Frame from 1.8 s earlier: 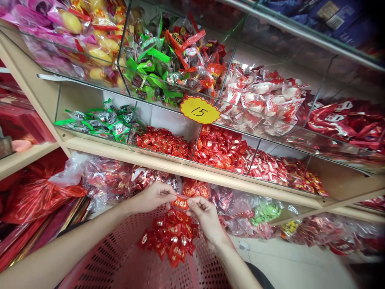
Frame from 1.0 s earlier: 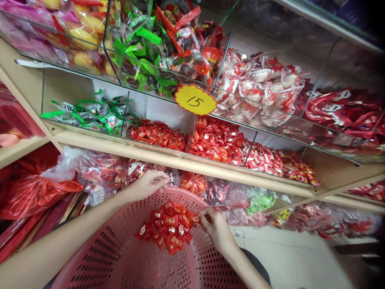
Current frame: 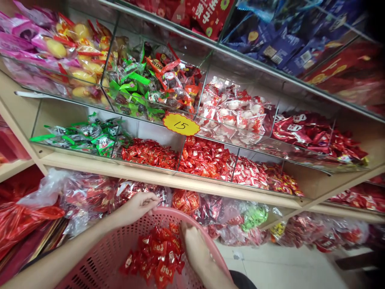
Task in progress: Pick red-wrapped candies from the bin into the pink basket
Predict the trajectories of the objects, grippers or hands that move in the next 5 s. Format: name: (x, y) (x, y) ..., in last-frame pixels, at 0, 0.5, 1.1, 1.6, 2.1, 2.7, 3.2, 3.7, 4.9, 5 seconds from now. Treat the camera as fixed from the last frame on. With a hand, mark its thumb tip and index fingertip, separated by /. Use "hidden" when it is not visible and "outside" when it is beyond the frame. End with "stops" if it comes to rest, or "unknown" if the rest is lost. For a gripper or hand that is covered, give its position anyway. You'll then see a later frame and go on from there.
red-wrapped candy: hidden hidden (208, 177) (170, 207) (162, 211) (175, 224) (172, 223) hidden hidden hidden
right hand: (182, 230)/(178, 238) (207, 166)/(208, 162) (210, 180)/(212, 174) (170, 212)/(176, 200) (171, 208)/(171, 210) (178, 220)/(180, 227) (176, 225)/(172, 231) (196, 164)/(205, 170) (164, 216)/(161, 210) (165, 214)/(166, 203)

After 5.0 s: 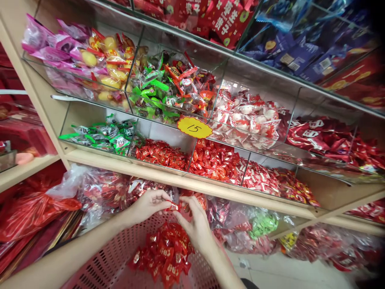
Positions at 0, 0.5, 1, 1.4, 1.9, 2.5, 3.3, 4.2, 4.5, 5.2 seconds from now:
red-wrapped candy: (174, 207) (178, 208) (174, 231) (171, 231) hidden hidden hidden hidden hidden hidden
red-wrapped candy: hidden hidden hidden hidden hidden (221, 172) (178, 204) (182, 217) (190, 237) (190, 223)
left hand: (172, 204)/(172, 205) (173, 205)/(172, 207) (171, 199)/(171, 203) (170, 199)/(169, 204) (171, 198)/(171, 202) (173, 200)/(172, 204) (176, 205)/(175, 209) (177, 214)/(174, 217) (171, 202)/(170, 205) (173, 207)/(170, 214)
right hand: (177, 212)/(177, 201) (184, 209)/(183, 212) (180, 236)/(177, 243) (172, 238)/(173, 241) (213, 163)/(218, 169) (220, 167)/(220, 177) (179, 207)/(174, 204) (189, 214)/(187, 220) (193, 233)/(193, 244) (194, 223)/(192, 227)

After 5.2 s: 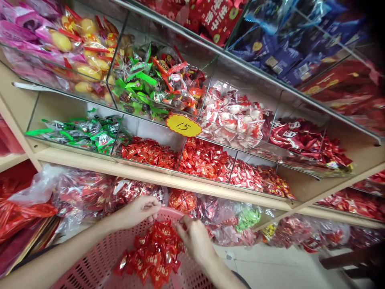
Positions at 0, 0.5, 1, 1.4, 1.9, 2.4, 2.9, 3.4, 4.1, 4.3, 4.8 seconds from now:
red-wrapped candy: hidden hidden (207, 172) (182, 191) (166, 208) (162, 222) hidden hidden hidden hidden hidden
red-wrapped candy: hidden hidden hidden hidden hidden hidden hidden hidden (222, 167) (201, 182) (166, 209)
left hand: (161, 208)/(158, 215) (160, 208)/(158, 213) (163, 207)/(159, 214) (163, 200)/(161, 208) (163, 203)/(162, 206) (160, 198)/(161, 201) (158, 198)/(159, 199) (159, 199)/(159, 201) (162, 199)/(163, 201) (164, 199)/(163, 202) (163, 209)/(169, 199)
right hand: (182, 222)/(181, 227) (196, 164)/(200, 166) (203, 170)/(204, 171) (183, 195)/(182, 188) (173, 210)/(170, 211) (168, 219)/(166, 228) (149, 233)/(146, 234) (219, 167)/(223, 170) (216, 167)/(221, 168) (200, 184)/(203, 183) (166, 211)/(170, 215)

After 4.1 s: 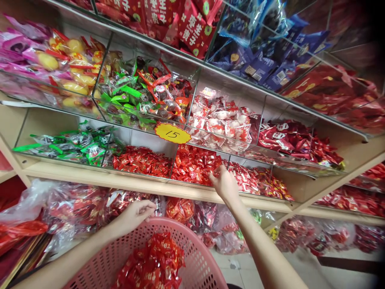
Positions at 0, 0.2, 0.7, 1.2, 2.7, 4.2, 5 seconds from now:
red-wrapped candy: (216, 172) (194, 189) (160, 219) (155, 222) hidden hidden hidden
left hand: (156, 209)/(157, 211) (157, 209)/(158, 212) (156, 219)/(163, 209) (156, 212)/(154, 219) (155, 218)/(156, 218) (159, 215)/(160, 218) (158, 214)/(159, 218)
right hand: (210, 173)/(215, 173) (193, 191)/(197, 190) (159, 222)/(163, 226) (159, 224)/(159, 232) (190, 169)/(195, 168) (166, 223)/(165, 232) (163, 226)/(164, 235)

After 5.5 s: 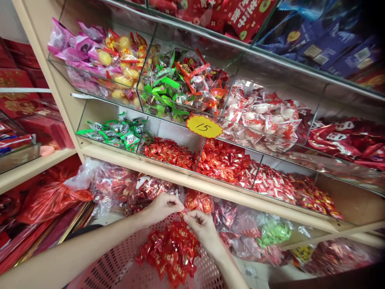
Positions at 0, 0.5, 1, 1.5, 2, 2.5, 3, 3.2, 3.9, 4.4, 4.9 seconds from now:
red-wrapped candy: (182, 214) (189, 229) hidden hidden hidden hidden hidden hidden hidden hidden hidden
red-wrapped candy: hidden hidden hidden (236, 176) (189, 207) (189, 213) (190, 210) (186, 215) (169, 225) hidden hidden
left hand: (184, 208)/(185, 211) (181, 199)/(183, 200) (182, 202)/(182, 201) (180, 203)/(181, 201) (184, 205)/(185, 208) (184, 210)/(183, 214) (184, 207)/(183, 211) (183, 211)/(182, 214) (181, 196)/(183, 196) stops
right hand: (186, 216)/(186, 220) (191, 232)/(193, 235) (217, 192)/(216, 191) (235, 176)/(233, 176) (197, 206)/(195, 206) (195, 210)/(193, 210) (197, 207)/(195, 207) (191, 213)/(188, 210) (169, 227)/(167, 226) (168, 221)/(167, 220) (223, 174)/(225, 175)

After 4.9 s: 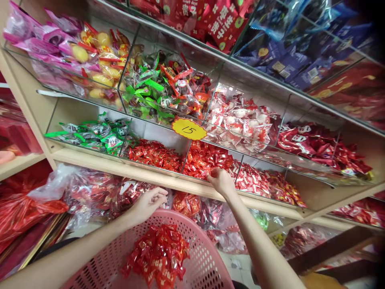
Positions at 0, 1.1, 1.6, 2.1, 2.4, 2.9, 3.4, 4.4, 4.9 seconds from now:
red-wrapped candy: (212, 173) (173, 212) (173, 207) (174, 212) (175, 217) (176, 218) (175, 217) (169, 271) (167, 268)
left hand: (167, 198)/(168, 197) (171, 210)/(177, 206) (168, 207)/(174, 202) (170, 210)/(172, 207) (172, 218)/(174, 212) (174, 212)/(172, 214) (174, 214)/(172, 217) (165, 203)/(164, 209) (166, 202)/(165, 208)
right hand: (209, 175)/(210, 175) (180, 221)/(175, 208) unknown

